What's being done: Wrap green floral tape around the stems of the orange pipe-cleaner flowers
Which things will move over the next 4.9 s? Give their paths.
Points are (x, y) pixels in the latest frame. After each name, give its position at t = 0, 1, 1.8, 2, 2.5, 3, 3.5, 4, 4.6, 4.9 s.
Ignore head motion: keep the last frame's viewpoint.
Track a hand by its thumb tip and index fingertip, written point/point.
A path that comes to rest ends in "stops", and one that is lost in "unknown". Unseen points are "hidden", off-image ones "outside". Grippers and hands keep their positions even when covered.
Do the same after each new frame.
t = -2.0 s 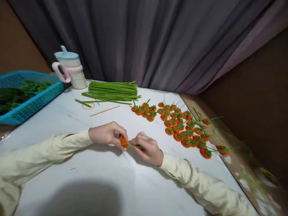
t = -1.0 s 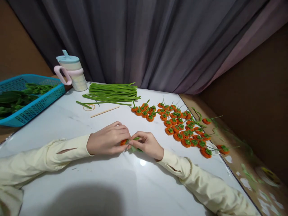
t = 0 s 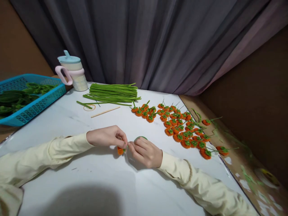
orange pipe-cleaner flower: (121, 151) (121, 150) (117, 136) (121, 133) (126, 134) (118, 148) (120, 151) (119, 153) (119, 153) (124, 152)
green floral tape roll: (141, 142) (141, 144) (135, 158) stops
left hand: (126, 148)/(126, 150) (123, 148)/(122, 151) (123, 133)/(121, 134) (125, 129)/(123, 130) (126, 133)/(124, 135) (124, 146)/(120, 148) (123, 144)/(120, 149) (125, 148)/(122, 151) (125, 151)/(122, 152) (128, 149)/(122, 149)
right hand: (131, 150)/(128, 148) (128, 153)/(125, 153) (125, 134)/(125, 133) (128, 129)/(129, 131) (127, 134)/(127, 134) (127, 150)/(129, 146) (123, 151)/(129, 145) (127, 153)/(126, 152) (128, 151)/(126, 152) (132, 146)/(128, 147)

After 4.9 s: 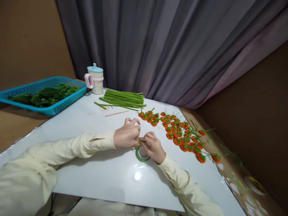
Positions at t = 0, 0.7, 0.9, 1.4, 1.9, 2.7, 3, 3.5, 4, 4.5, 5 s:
orange pipe-cleaner flower: (135, 145) (129, 145) (128, 144) (130, 144) (125, 147) (138, 139) (138, 139) (138, 139) (137, 141) (127, 140) (134, 130)
left hand: (138, 143)/(133, 142) (136, 146)/(132, 145) (133, 145)/(130, 145) (133, 145)/(131, 145) (134, 150)/(129, 147) (138, 135)/(136, 140) (132, 140)/(129, 144) (138, 144)/(138, 140) (136, 137)/(135, 142) (131, 140)/(129, 139) (133, 129)/(130, 131)
right hand: (142, 141)/(138, 141) (139, 145)/(134, 146) (138, 144)/(132, 144) (141, 144)/(136, 143) (139, 149)/(134, 145) (143, 140)/(140, 141) (141, 143)/(136, 142) (140, 139)/(141, 144) (138, 142)/(138, 144) (139, 139)/(134, 139) (136, 131)/(134, 130)

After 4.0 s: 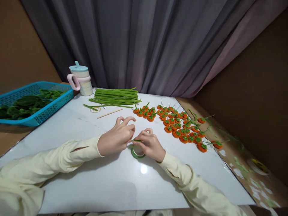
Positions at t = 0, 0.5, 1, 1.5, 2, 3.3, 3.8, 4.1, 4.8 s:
orange pipe-cleaner flower: (132, 141) (121, 141) (128, 129) (128, 131) hidden (122, 133) (126, 131) (126, 133) (120, 137)
left hand: (130, 136)/(130, 142) (125, 141)/(122, 140) (127, 128)/(124, 131) (125, 128)/(122, 133) (130, 125)/(131, 126) (127, 133)/(130, 126) (125, 128)/(123, 132) (124, 130)/(122, 134) (125, 132)/(123, 134)
right hand: (133, 141)/(133, 143) (134, 138)/(128, 139) (131, 130)/(128, 129) (132, 130)/(128, 130) (132, 129)/(130, 131) (128, 131)/(129, 132) (129, 132)/(129, 132) (128, 134)/(127, 133) (130, 133)/(128, 133)

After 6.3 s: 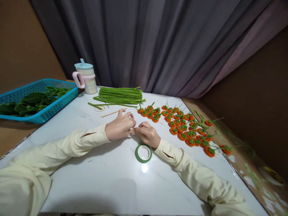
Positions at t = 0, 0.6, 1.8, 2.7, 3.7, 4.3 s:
left hand: (132, 128)/(130, 130) (128, 127)/(136, 129) (126, 128)/(138, 128) (128, 127)/(136, 129) (135, 124)/(132, 127) (129, 123)/(132, 126)

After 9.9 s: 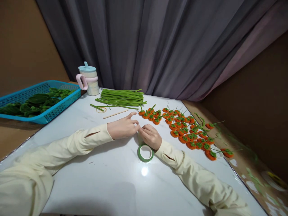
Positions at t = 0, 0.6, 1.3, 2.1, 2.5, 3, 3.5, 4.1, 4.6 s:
left hand: (135, 127)/(133, 130) (133, 126)/(133, 130) (136, 125)/(134, 128) (132, 123)/(133, 126) (130, 124)/(133, 127) (135, 133)/(133, 134) (143, 130)/(138, 134) (142, 130)/(137, 132) (140, 129)/(136, 134)
right hand: (139, 132)/(135, 130) (139, 132)/(136, 132) (139, 132)/(137, 131) (140, 129)/(136, 129) (138, 130)/(136, 130) (138, 134)/(137, 133) (142, 133)/(140, 134) stops

